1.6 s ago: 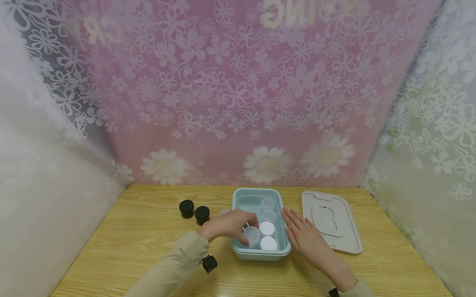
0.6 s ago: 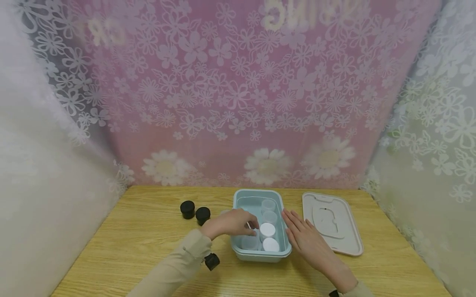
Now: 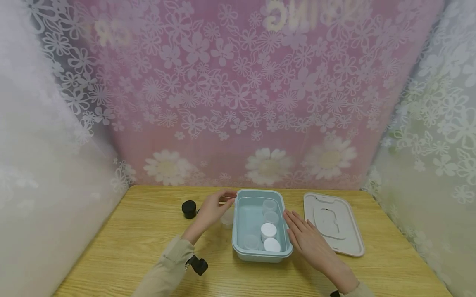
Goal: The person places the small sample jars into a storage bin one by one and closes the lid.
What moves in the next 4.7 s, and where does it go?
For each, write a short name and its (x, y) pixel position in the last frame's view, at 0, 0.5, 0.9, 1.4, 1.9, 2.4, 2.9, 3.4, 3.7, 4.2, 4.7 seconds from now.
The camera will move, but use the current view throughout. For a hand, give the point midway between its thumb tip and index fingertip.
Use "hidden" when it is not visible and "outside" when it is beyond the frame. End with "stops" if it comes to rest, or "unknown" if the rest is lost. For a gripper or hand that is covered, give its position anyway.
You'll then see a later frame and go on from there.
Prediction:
clear plastic sample jar: (228, 217) (228, 217) (228, 216) (226, 209) (229, 200) (246, 205) (251, 217) (253, 224) stops
left hand: (242, 197) (235, 207) (236, 213) (233, 207) (236, 199) (253, 205) (258, 216) (259, 225) (260, 226) (258, 209) (238, 194)

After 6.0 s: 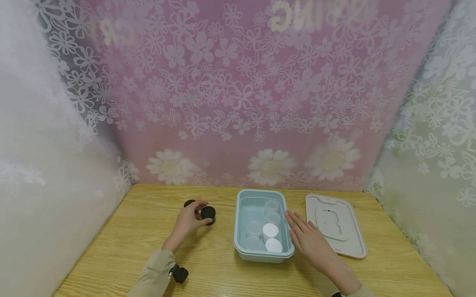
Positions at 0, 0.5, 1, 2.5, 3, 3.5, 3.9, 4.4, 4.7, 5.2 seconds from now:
black sample jar: (208, 214) (213, 213) (222, 203) (254, 214) stops
left hand: (215, 211) (221, 210) (230, 201) (261, 213) (259, 212) (251, 193) (231, 184) (202, 186) (199, 197) (202, 203)

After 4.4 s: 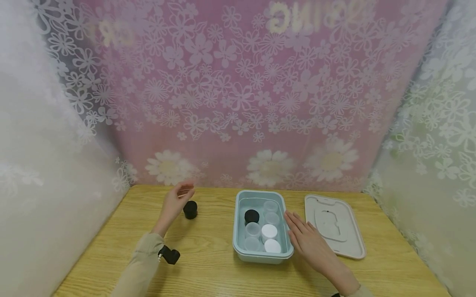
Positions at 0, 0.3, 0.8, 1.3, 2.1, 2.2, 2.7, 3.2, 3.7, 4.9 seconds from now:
black sample jar: (190, 210) (190, 210) (192, 208) (208, 198) (241, 190) (244, 192) (251, 198) (252, 201) (251, 203) (252, 207)
left hand: (201, 187) (198, 198) (201, 204) (216, 196) (248, 190) (251, 191) (259, 198) (259, 201) (259, 203) (263, 196)

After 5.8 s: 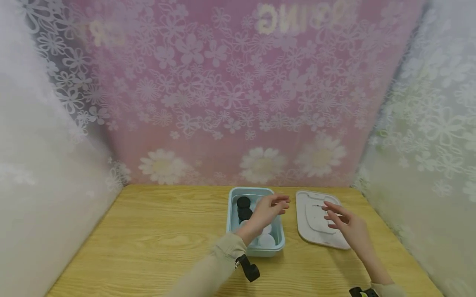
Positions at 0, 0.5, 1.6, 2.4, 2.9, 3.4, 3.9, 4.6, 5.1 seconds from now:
white storage bin lid: (322, 218) (322, 218) (322, 219) (329, 207) (317, 199) (293, 199) (273, 199) (263, 199) (261, 190)
left hand: (293, 198) (313, 208) (304, 213) (305, 204) (292, 193) (269, 193) (250, 195) (240, 195) (236, 188)
right hand: (330, 207) (355, 217) (354, 233) (363, 222) (351, 214) (327, 212) (307, 204) (296, 190) (292, 188)

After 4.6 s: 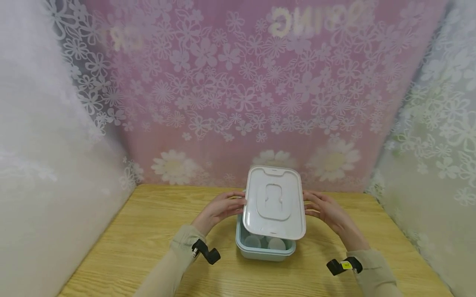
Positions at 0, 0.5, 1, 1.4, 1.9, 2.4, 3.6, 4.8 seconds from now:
white storage bin lid: (274, 202) (272, 193) (272, 183) (270, 184) (267, 195) (268, 195) (263, 211) (264, 218)
left hand: (250, 197) (247, 190) (245, 184) (244, 190) (245, 191) (246, 190) (242, 202) (244, 208)
right hand: (308, 194) (304, 191) (304, 187) (305, 189) (302, 198) (304, 193) (295, 206) (292, 214)

